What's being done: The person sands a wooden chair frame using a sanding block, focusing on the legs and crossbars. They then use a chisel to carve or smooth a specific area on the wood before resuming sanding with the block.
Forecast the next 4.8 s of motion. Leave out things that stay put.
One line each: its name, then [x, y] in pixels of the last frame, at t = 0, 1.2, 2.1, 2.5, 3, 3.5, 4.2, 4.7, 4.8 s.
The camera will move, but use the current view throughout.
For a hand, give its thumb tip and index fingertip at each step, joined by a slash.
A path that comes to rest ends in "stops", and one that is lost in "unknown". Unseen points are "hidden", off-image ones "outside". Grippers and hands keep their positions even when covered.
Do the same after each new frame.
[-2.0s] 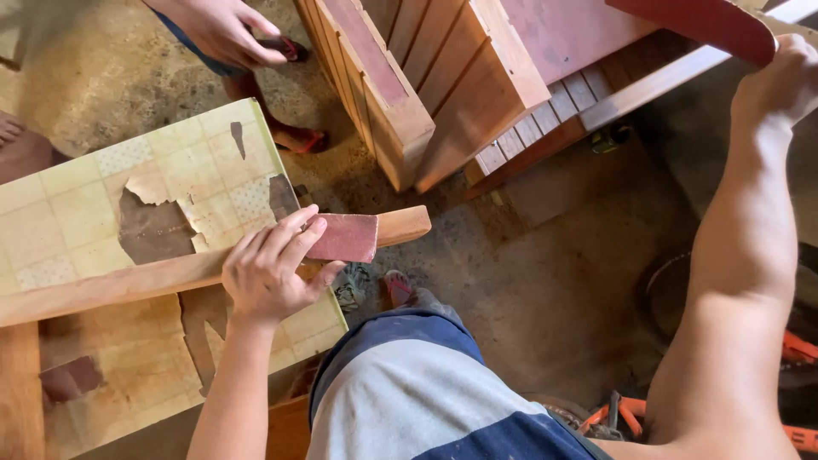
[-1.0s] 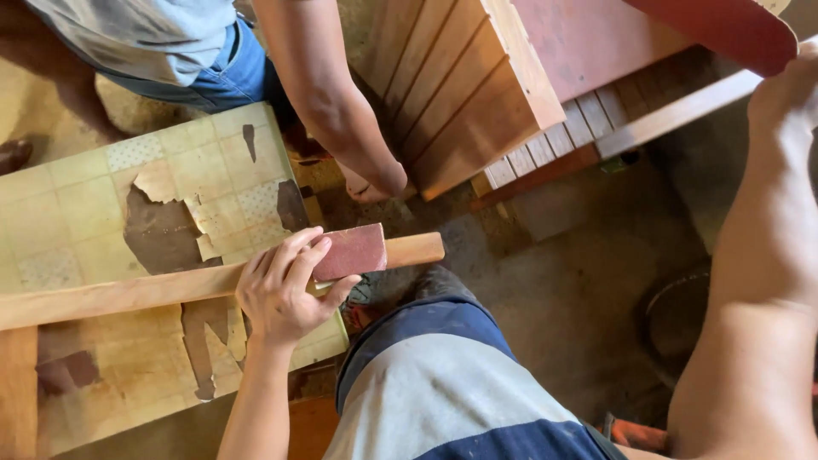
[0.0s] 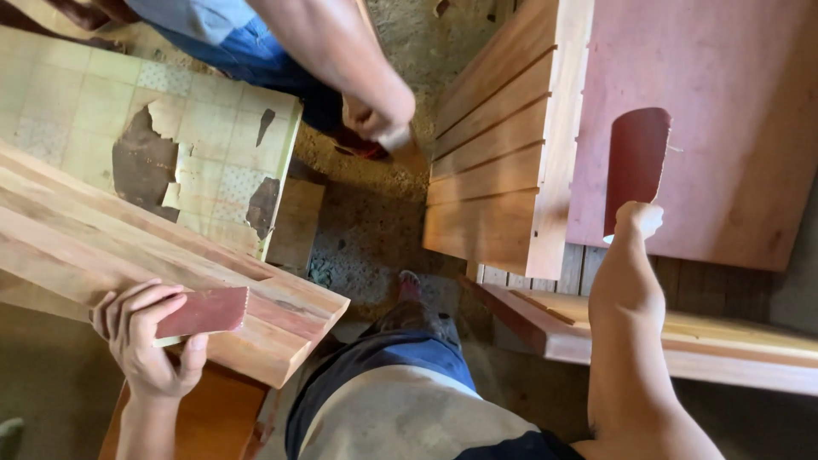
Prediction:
wooden chair frame: [102, 243] outside outside outside outside outside outside outside outside
dark red sanding block: [204, 312] [246, 333] [171, 366] [170, 409] [92, 343] [116, 366] [132, 351] [119, 326] [155, 341]
large red sandpaper sheet: [636, 164] [597, 168] stops
left hand: [200, 336]/[180, 302] [239, 363]/[222, 328] [168, 366]/[172, 351] [151, 428]/[191, 376] [102, 363]/[105, 331] [113, 386]/[123, 356] [136, 351]/[156, 330] [139, 331]/[123, 317] [170, 348]/[158, 338]
right hand: [633, 218]/[635, 210] [628, 150]/[632, 139] [345, 266]/[312, 262] [361, 263]/[322, 269] [346, 269]/[313, 275] [349, 270]/[318, 279] [334, 280]/[306, 294] [316, 298]/[311, 293] [288, 342]/[303, 304]

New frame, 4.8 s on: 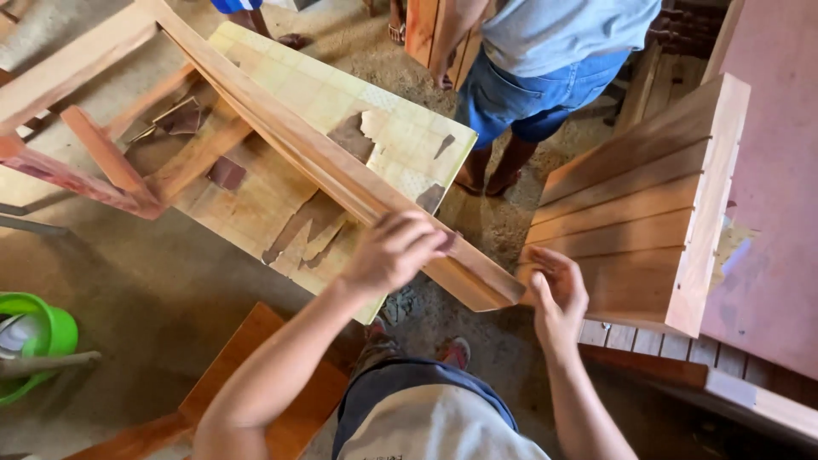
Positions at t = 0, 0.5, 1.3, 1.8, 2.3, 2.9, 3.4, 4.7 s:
wooden chair frame: [249, 109] [187, 52] [180, 48] [235, 88] [229, 88] [197, 55] [189, 48] [191, 52]
dark red sanding block: [438, 239] [457, 257] [391, 202] [453, 267] [460, 258] [511, 296] [482, 281] [491, 282]
left hand: [445, 248]/[443, 237] [387, 241]/[413, 190] [381, 187]/[387, 191] [370, 220]/[372, 185] [370, 215]/[369, 183] [371, 220]/[369, 189] [380, 209]/[373, 187] [381, 213]/[375, 188]
right hand: [528, 272]/[542, 249] [479, 269]/[459, 267] [384, 212]/[392, 196] [453, 258]/[461, 247] [453, 259]/[464, 255] [506, 307]/[509, 291] [481, 287]/[480, 274] [493, 283]/[504, 278]

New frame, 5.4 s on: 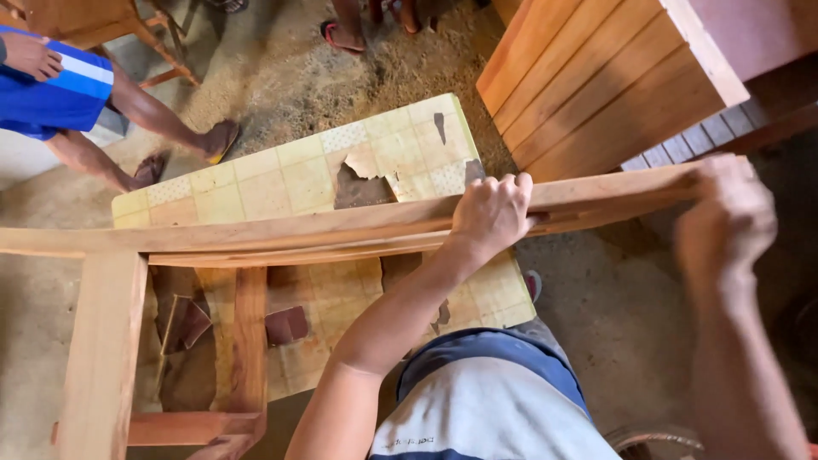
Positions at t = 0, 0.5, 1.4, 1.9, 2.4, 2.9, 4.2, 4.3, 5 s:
wooden chair frame: [217, 245] [280, 237] [196, 263] [142, 273] [181, 255] [177, 256] [169, 262] [171, 261] [148, 274]
dark red sanding block: [709, 179] [710, 182] [615, 195] [520, 206] [539, 201] [527, 178] [469, 184] [381, 193] [313, 199]
left hand: [540, 215]/[515, 198] [534, 214]/[503, 204] [442, 251]/[400, 200] [131, 279]/[84, 276] [151, 174]/[135, 150] [105, 252]/[123, 294] [117, 252]/[134, 280] [120, 255]/[138, 284] [84, 264]/[123, 279]
right hand: [723, 179]/[697, 172] [716, 174]/[702, 172] [610, 203]/[611, 191] [509, 223]/[511, 203] [526, 190]/[521, 192] [508, 194]/[516, 183] [445, 202]/[448, 184] [359, 220]/[376, 207] [298, 228]/[309, 209]

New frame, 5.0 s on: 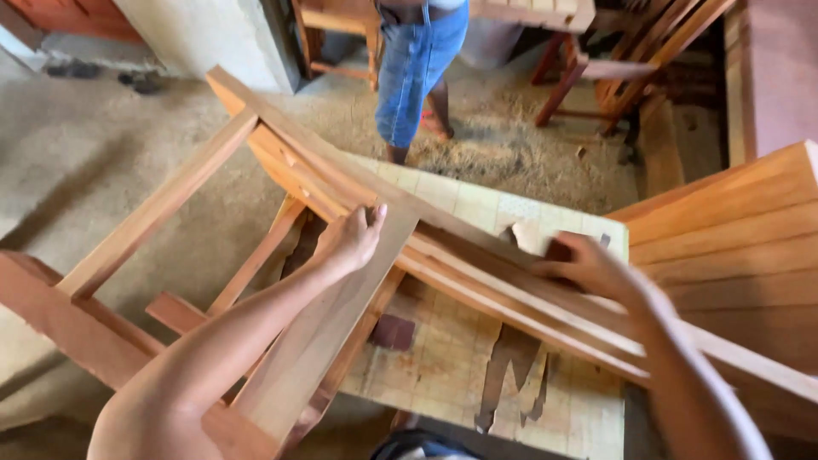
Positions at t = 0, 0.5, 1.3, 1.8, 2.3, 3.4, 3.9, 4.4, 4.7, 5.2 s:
dark red sanding block: [562, 259] [564, 256] [513, 240] [491, 220] [494, 221] [620, 283] [598, 275] [594, 273] [455, 201] [429, 192]
right hand: [533, 273]/[547, 264] [544, 267]/[551, 253] [490, 252]/[500, 241] [466, 235]/[480, 227] [471, 239]/[484, 228] [591, 293]/[602, 291] [567, 284]/[582, 284] [564, 284]/[583, 284] [429, 214]/[466, 209] [405, 202]/[427, 198]

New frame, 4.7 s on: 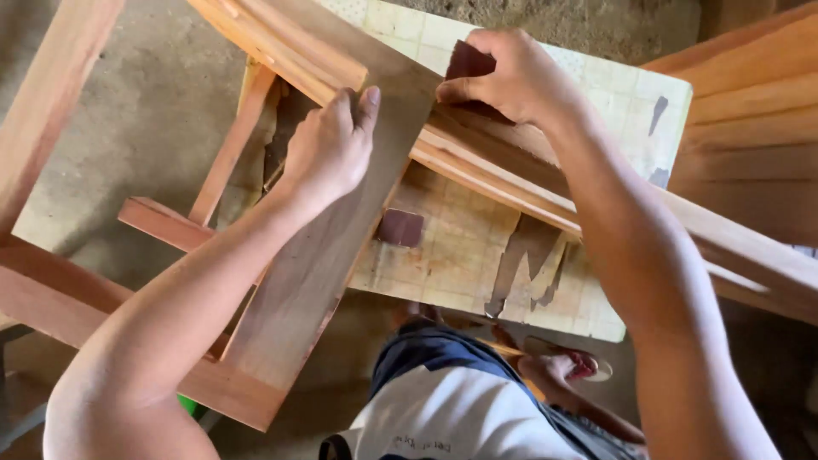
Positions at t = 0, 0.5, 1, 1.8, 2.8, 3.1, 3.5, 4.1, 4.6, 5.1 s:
wooden chair frame: [422, 128] [425, 135] [422, 142] [421, 128] [426, 125] [408, 118] [377, 111] [367, 105] [371, 122] [351, 103]
dark red sanding block: [469, 70] [431, 58] [460, 72] [664, 188] [448, 82] [536, 156] [502, 138] [515, 141] [427, 93] [599, 186]
left hand: [374, 89]/[363, 130] [375, 91]/[365, 131] [374, 88]/[369, 136] [368, 89]/[363, 133] [374, 90]/[370, 128] [380, 96]/[366, 123] [372, 96]/[361, 121] [369, 97]/[352, 125] [357, 87]/[363, 124] [343, 83]/[326, 128]
right hand: [430, 92]/[484, 82] [395, 78]/[428, 68] [420, 94]/[459, 83] [621, 203]/[657, 202] [435, 86]/[452, 94] [552, 177]/[506, 141] [479, 150]/[473, 120] [521, 155]/[492, 129] [428, 126]/[397, 72] [577, 198]/[578, 165]

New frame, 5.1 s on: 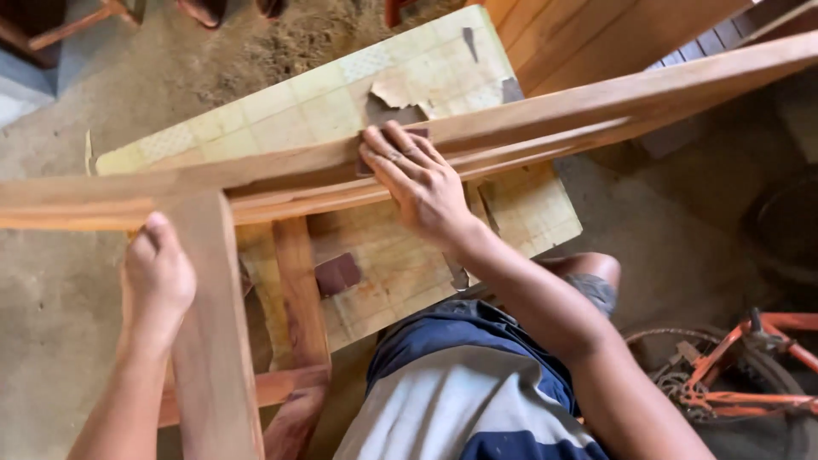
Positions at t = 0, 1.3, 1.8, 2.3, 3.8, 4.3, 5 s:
wooden chair frame: [236, 204] [185, 210] [240, 217] [240, 217] [279, 175] [289, 176] [312, 166]
dark red sanding block: [392, 149] hidden [479, 226] stops
chisel with dark handle: hidden hidden hidden hidden [523, 189] [435, 137] [386, 141]
left hand: [151, 216]/[174, 254] [142, 215]/[121, 230] [412, 203]/[362, 191] [253, 292]/[219, 294] [312, 168]/[263, 172] [285, 189]/[289, 175] [308, 178]/[297, 154]

